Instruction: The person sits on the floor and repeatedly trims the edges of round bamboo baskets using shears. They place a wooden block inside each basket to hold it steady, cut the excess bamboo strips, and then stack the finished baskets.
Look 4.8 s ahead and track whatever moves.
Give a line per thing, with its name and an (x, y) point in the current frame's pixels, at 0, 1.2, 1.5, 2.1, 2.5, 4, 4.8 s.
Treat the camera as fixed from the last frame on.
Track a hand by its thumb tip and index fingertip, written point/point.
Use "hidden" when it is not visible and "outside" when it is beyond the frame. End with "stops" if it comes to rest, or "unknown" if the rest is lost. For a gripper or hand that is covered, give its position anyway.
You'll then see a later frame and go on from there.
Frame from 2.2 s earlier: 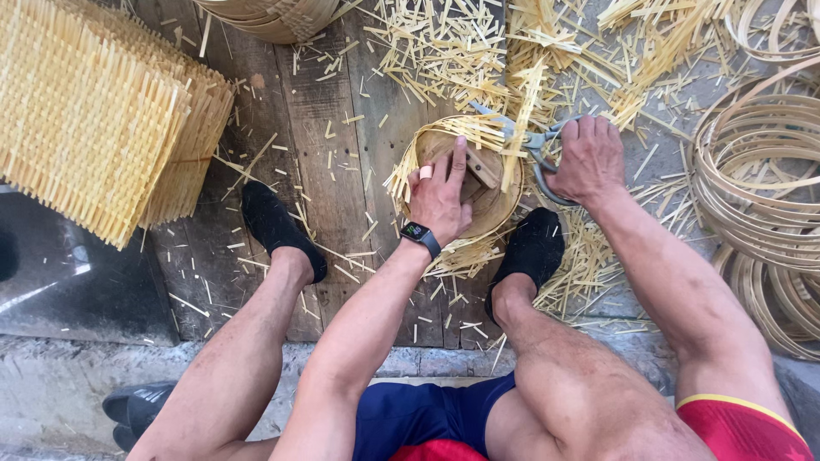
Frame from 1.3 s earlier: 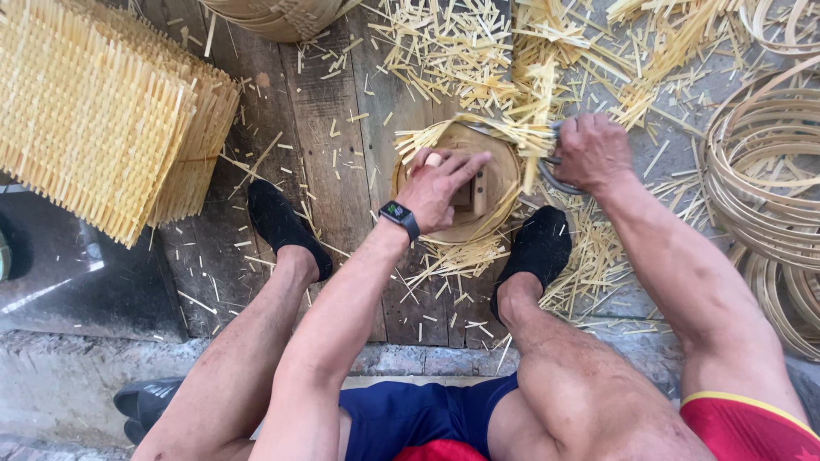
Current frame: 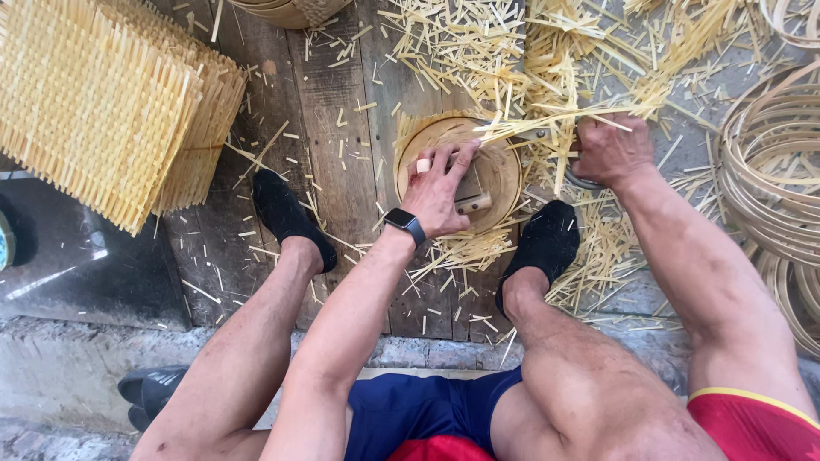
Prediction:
large metal shears: (561, 146) (553, 146) (529, 142) (559, 100) (634, 160) (607, 83) (607, 83)
round wooden block with handle: (460, 174) (458, 178) (457, 181) (458, 182) (461, 182) (464, 189) (458, 156)
round woven bamboo basket: (460, 177) (458, 180) (457, 183) (458, 183) (462, 182) (466, 188) (458, 159)
left hand: (458, 224)/(475, 140) (443, 217)/(488, 159) (436, 217)/(490, 173) (454, 224)/(495, 190) (447, 140)/(424, 111) (450, 115)/(449, 111) (413, 193)/(421, 191)
right hand: (572, 144)/(586, 130) (565, 141)/(586, 136) (558, 145)/(580, 136) (572, 121)/(592, 126) (617, 180)/(634, 179) (514, 180)/(525, 176) (509, 195)/(505, 193)

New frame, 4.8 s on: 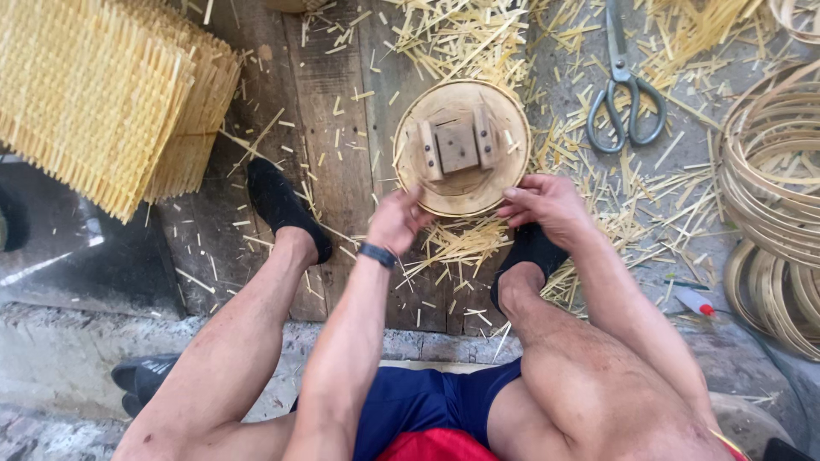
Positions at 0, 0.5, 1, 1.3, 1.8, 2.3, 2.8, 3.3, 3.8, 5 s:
round wooden block with handle: (461, 146) (449, 144) (489, 140) (584, 122) (620, 141) (616, 141) (616, 135) (540, 132) (440, 149) (431, 183)
round woven bamboo basket: (461, 149) (449, 145) (461, 117) (424, 145) (413, 135) outside outside outside outside hidden
square woven bamboo mat: (79, 100) (79, 100) (79, 100) (79, 100) (79, 100) (79, 100) (79, 100) (79, 100) (79, 100) (398, 42)
left hand: (414, 183)/(422, 181) (411, 180)/(415, 180) (416, 153)/(421, 125) (361, 108)/(376, 124) (468, 173)/(467, 149) outside outside (430, 93)/(422, 76) (265, 115)/(221, 82) (324, 182)/(352, 154)
right hand: (512, 187)/(509, 185) (499, 169)/(521, 154) (502, 152)/(480, 139) (584, 147)/(621, 111) (595, 161)/(692, 118) (596, 161)/(691, 120) (595, 159)/(692, 116) (617, 137)/(591, 103) (520, 165)/(513, 163) (573, 146)/(532, 150)

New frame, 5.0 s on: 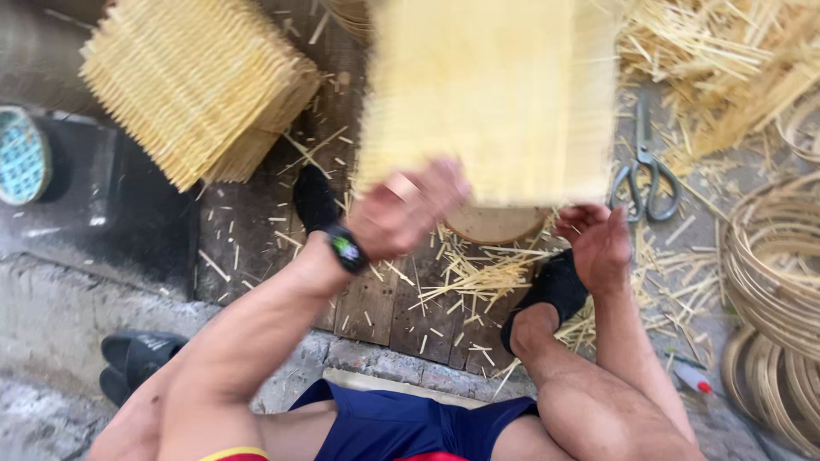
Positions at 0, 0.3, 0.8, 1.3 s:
square woven bamboo mat: (489, 92) (509, 179) (504, 179) (491, 167)
left hand: (401, 189)/(432, 171) (470, 228)/(471, 200) (444, 181)/(434, 166) (408, 154)/(386, 139)
right hand: (613, 209)/(574, 206) (562, 206)/(566, 198) (558, 207)/(566, 202) (782, 232)/(817, 233)

